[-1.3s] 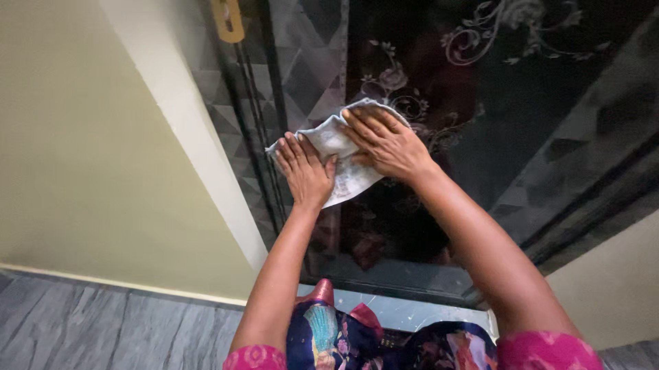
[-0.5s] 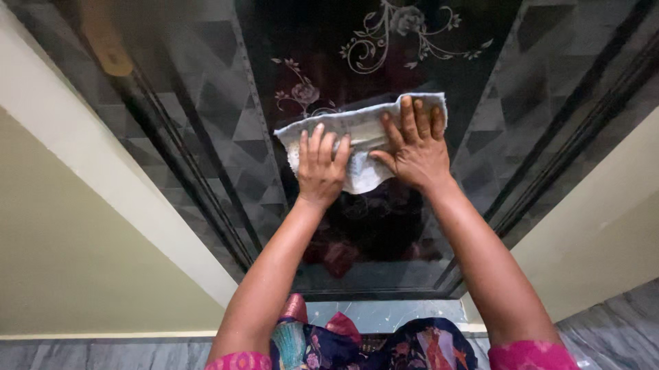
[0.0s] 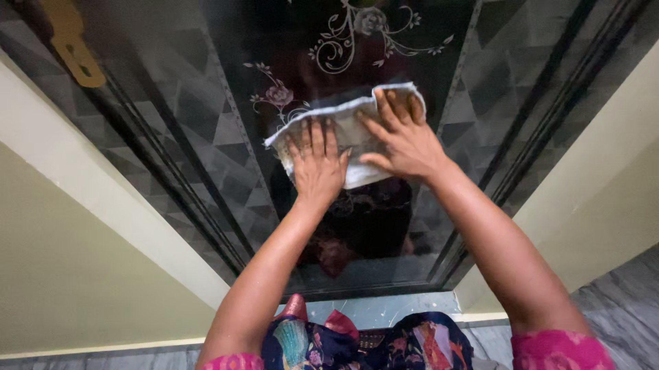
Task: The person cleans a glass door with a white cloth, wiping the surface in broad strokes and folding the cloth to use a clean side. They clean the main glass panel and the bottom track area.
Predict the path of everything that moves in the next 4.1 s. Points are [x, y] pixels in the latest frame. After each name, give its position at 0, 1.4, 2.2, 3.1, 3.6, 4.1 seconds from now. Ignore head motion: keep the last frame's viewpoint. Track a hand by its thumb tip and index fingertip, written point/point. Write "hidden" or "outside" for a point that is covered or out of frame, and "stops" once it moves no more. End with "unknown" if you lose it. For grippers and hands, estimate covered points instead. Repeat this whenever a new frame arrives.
white cleaning cloth: [350, 136] [417, 58] [484, 57] [562, 46] [553, 48] [612, 42]
left hand: [351, 153]/[328, 120] [419, 92]/[403, 34] [461, 106]/[480, 41] [528, 99]/[565, 14] [532, 107]/[568, 24] [573, 111]/[628, 22]
right hand: [362, 156]/[360, 113] [425, 78]/[447, 12] [480, 86]/[516, 19] [550, 65]/[642, 7] [557, 67]/[602, 5] [609, 57]/outside

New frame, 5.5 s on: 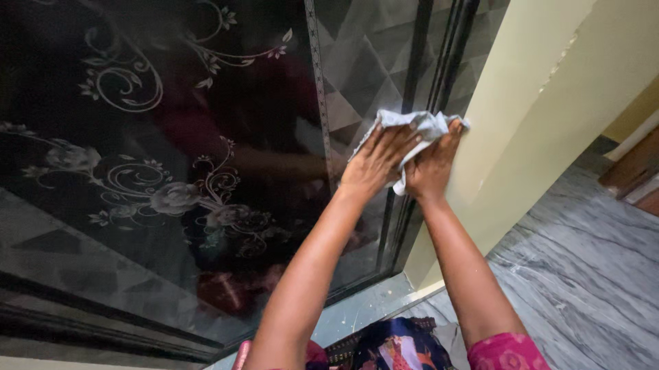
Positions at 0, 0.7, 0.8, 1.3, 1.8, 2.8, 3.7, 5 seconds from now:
white cleaning cloth: [410, 142] [397, 194] [393, 202] [399, 208] [394, 247] [305, 230] [177, 114] outside
left hand: [400, 166]/[421, 138] [384, 208]/[407, 188] [381, 215]/[404, 195] [378, 222]/[396, 197] [380, 267]/[390, 248] [298, 254]/[293, 230] [173, 131]/[114, 85] outside
right hand: [407, 153]/[447, 126] [399, 197]/[428, 177] [395, 206]/[422, 186] [401, 212]/[433, 192] [404, 249]/[429, 235] [307, 233]/[336, 208] [201, 115]/[200, 62] outside

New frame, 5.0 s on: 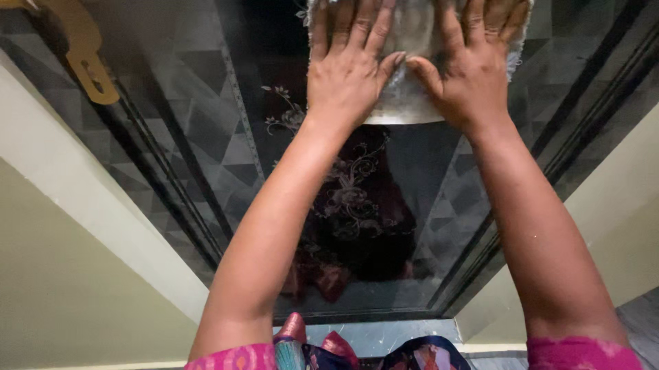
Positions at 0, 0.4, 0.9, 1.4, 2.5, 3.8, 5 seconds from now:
white cleaning cloth: [414, 49] [414, 100] [395, 52] [359, 23] [297, 52] [251, 106] [277, 123]
left hand: [403, 55]/outside [398, 117]/[408, 68] [379, 77]/[379, 16] [346, 28]/outside [286, 70]/[267, 16] [242, 121]/[194, 78] [273, 154]/[238, 124]
right hand: [403, 62]/outside [408, 127]/[439, 72] [389, 73]/[410, 11] [354, 32]/outside [288, 83]/[292, 20] [258, 131]/[253, 79] [302, 149]/[283, 101]

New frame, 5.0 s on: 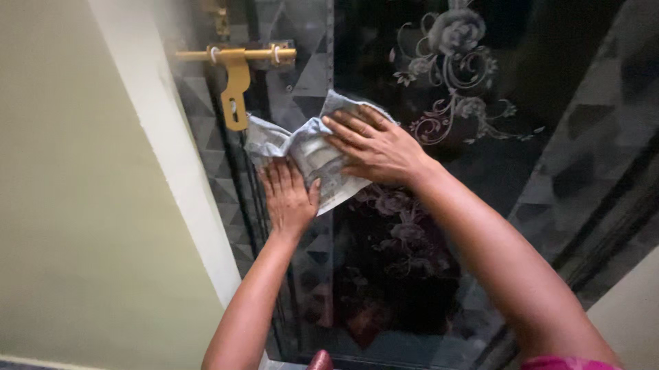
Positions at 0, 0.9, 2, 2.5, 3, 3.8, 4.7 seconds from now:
white cleaning cloth: [319, 152] [417, 133] [498, 51] [538, 44] [626, 25] outside [655, 102]
left hand: [318, 180]/[287, 157] [416, 175]/[391, 130] [488, 116]/[468, 41] [540, 98]/[515, 26] [615, 73]/outside outside [620, 148]/[630, 103]
right hand: [342, 173]/[323, 132] [449, 157]/[428, 120] [504, 93]/[523, 22] [541, 75]/[561, 7] outside outside [638, 120]/outside

